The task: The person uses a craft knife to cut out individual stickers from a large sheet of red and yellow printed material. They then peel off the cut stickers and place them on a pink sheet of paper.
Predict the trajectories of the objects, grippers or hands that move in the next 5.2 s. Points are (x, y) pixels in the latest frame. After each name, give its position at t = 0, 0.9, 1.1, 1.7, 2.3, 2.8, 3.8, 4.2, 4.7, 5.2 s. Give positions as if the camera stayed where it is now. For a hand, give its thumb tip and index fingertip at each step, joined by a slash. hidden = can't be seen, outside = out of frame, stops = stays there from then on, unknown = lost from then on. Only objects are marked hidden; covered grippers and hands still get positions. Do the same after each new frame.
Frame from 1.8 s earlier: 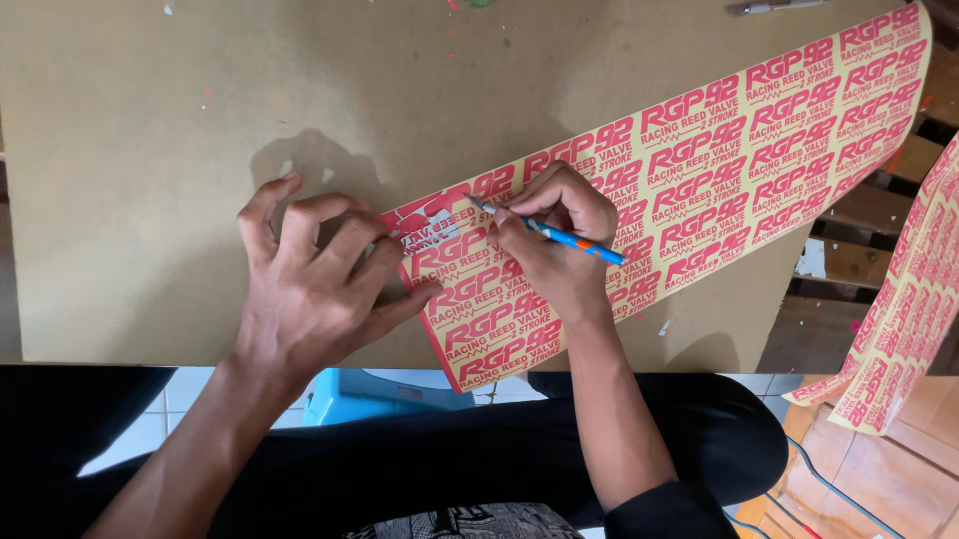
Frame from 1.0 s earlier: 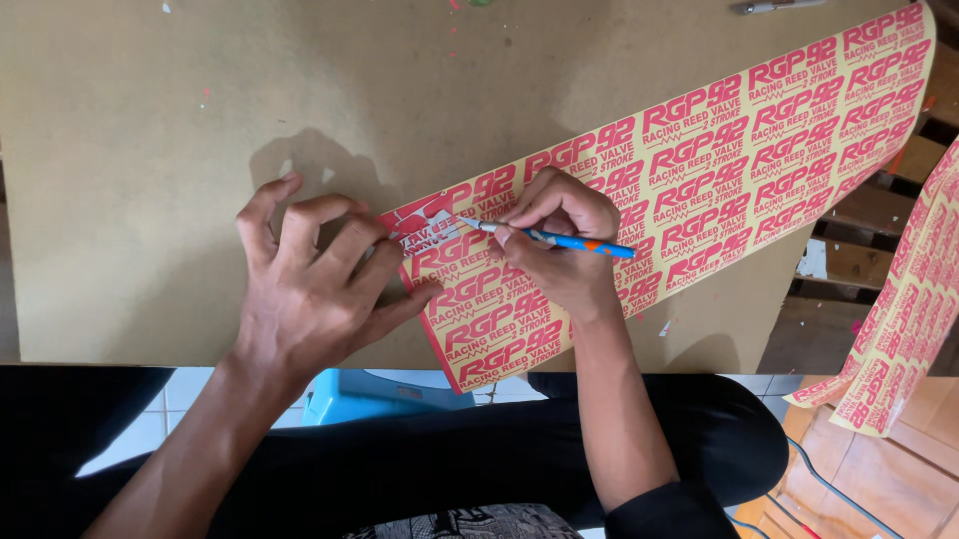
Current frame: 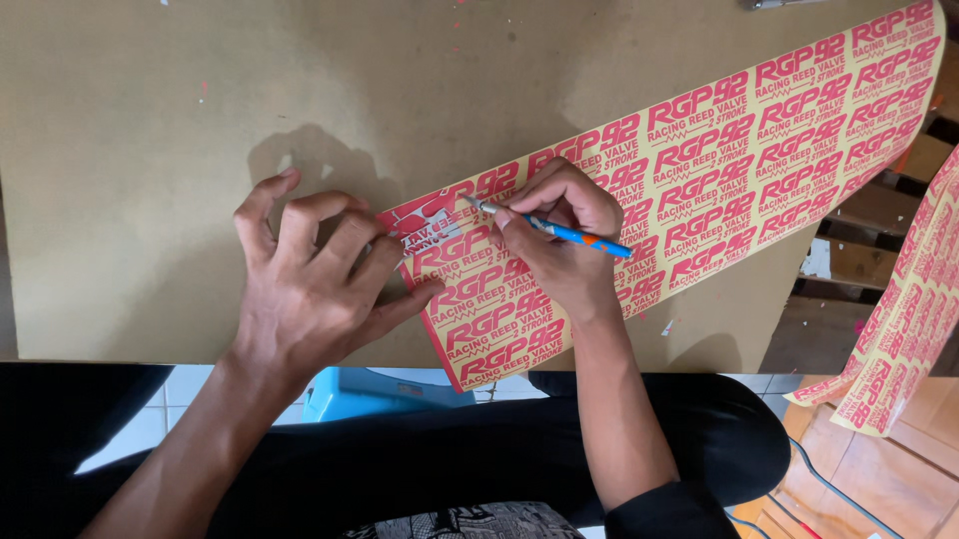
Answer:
left hand: (456, 280)/(383, 259) (455, 281)/(376, 265) (455, 279)/(373, 262) (456, 279)/(381, 270) (440, 259)/(387, 267) (436, 262)/(389, 266) (434, 265)/(407, 259) (435, 263)/(407, 260) (437, 262)/(397, 266) (430, 260)/(389, 267)
right hand: (494, 220)/(517, 219) (512, 211)/(527, 203) (497, 222)/(507, 224) (495, 213)/(505, 211) (497, 215)/(509, 212) (500, 214)/(510, 211) (495, 209)/(507, 213) (494, 210)/(505, 214) (503, 213)/(515, 214) (502, 228)/(506, 224)

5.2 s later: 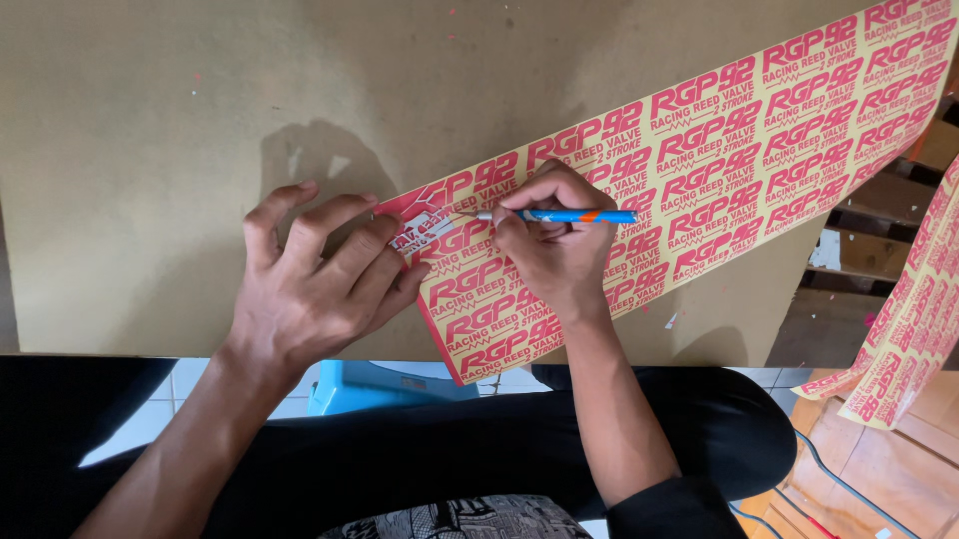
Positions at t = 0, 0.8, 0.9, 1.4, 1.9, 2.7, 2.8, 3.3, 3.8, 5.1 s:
left hand: (429, 251)/(388, 258) (431, 245)/(389, 254) (430, 244)/(388, 252) (433, 245)/(385, 252) (434, 248)/(382, 263) (428, 239)/(380, 246) (426, 235)/(379, 250) (424, 234)/(379, 242) (427, 234)/(377, 239) (416, 229)/(365, 243)
right hand: (502, 218)/(506, 215) (499, 216)/(504, 219) (500, 218)/(505, 217) (506, 218)/(516, 220) (504, 202)/(517, 207) (485, 207)/(494, 211) (492, 210)/(498, 210) (491, 209)/(497, 209) (480, 211)/(488, 218) (493, 222)/(499, 227)

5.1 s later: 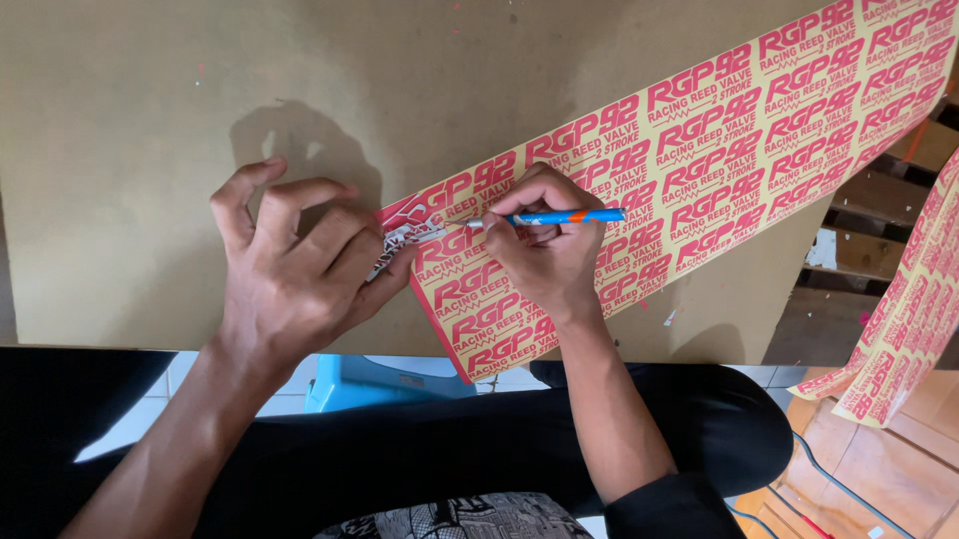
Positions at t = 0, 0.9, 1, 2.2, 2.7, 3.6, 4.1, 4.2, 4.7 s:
blue craft knife: (538, 219) (560, 215) (553, 220) (529, 208) (527, 209) (565, 213) (533, 221) stops
left hand: (415, 231)/(366, 247) (398, 235)/(356, 252) (396, 234)/(353, 253) (384, 230)/(346, 255) (382, 232)/(344, 260) (374, 236)/(340, 258) (370, 238)/(336, 264) stops
right hand: (491, 220)/(498, 225) (515, 199)/(524, 203) (506, 204)/(515, 208) (487, 207)/(496, 214) (486, 209)/(492, 217) (520, 202)/(531, 207) (492, 218)/(495, 221) (491, 220)/(495, 221) (486, 221)/(488, 224)

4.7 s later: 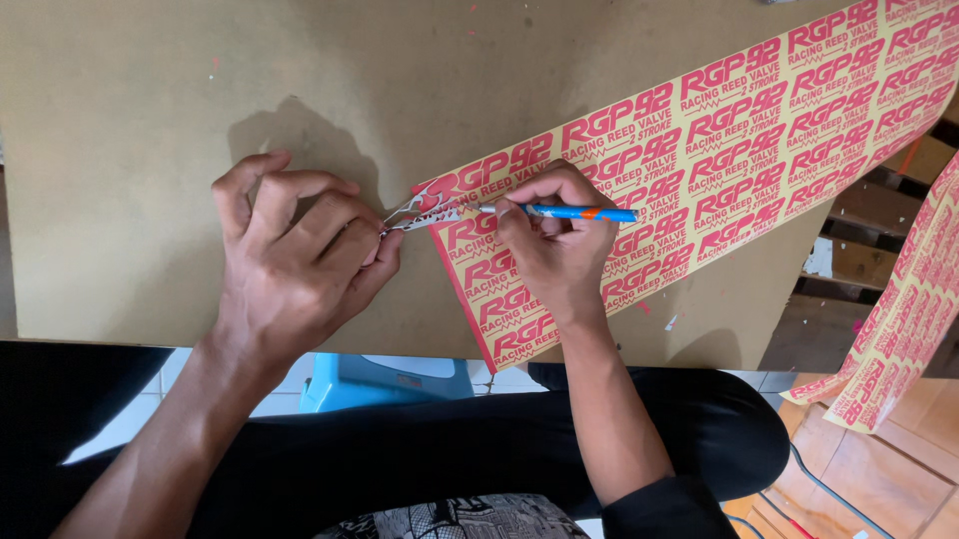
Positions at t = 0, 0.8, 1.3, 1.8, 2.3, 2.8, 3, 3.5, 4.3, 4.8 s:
left hand: (397, 219)/(365, 249) (389, 214)/(354, 254) (393, 217)/(358, 253) (391, 214)/(360, 256) (391, 216)/(356, 256) (389, 214)/(358, 255) (388, 214)/(356, 254) (390, 213)/(358, 254) (385, 214)/(352, 264) (384, 213)/(351, 264)

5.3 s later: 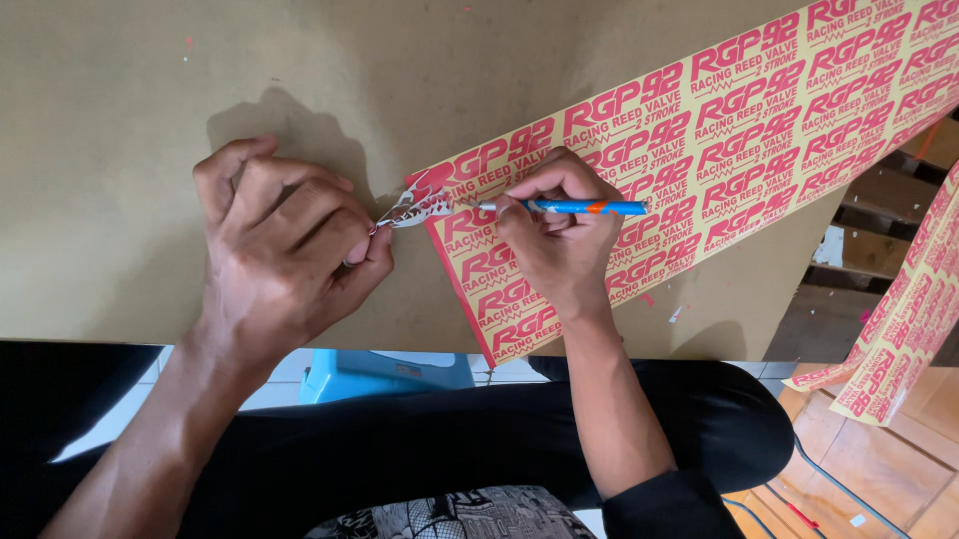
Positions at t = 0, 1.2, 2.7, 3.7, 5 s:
red and white vinyl sticker strip: (415, 211) (413, 211) (396, 218) (391, 216) (413, 212)
left hand: (385, 215)/(349, 260) (374, 211)/(337, 264) (337, 228)/(305, 260) (332, 224)/(299, 260) (361, 222)/(328, 257)

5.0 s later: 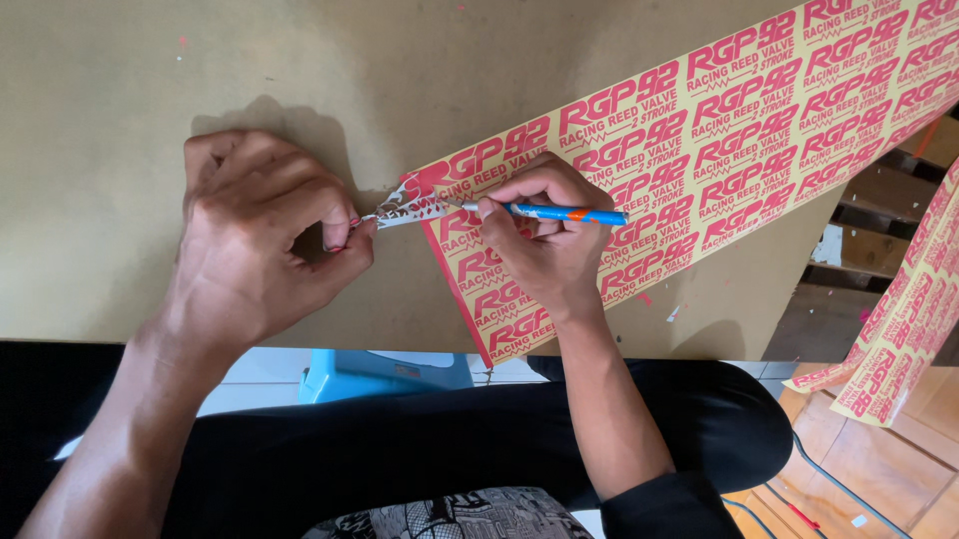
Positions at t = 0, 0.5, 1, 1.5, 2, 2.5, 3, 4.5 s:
red and white vinyl sticker strip: (409, 211) (403, 211) (401, 211) (398, 212) (390, 211) (388, 212) stops
left hand: (357, 222)/(325, 256) (349, 221)/(319, 257) (346, 218)/(319, 255) (344, 219)/(313, 255) (331, 219)/(303, 256) (327, 221)/(298, 259) (325, 221)/(296, 259) (314, 221)/(287, 261)

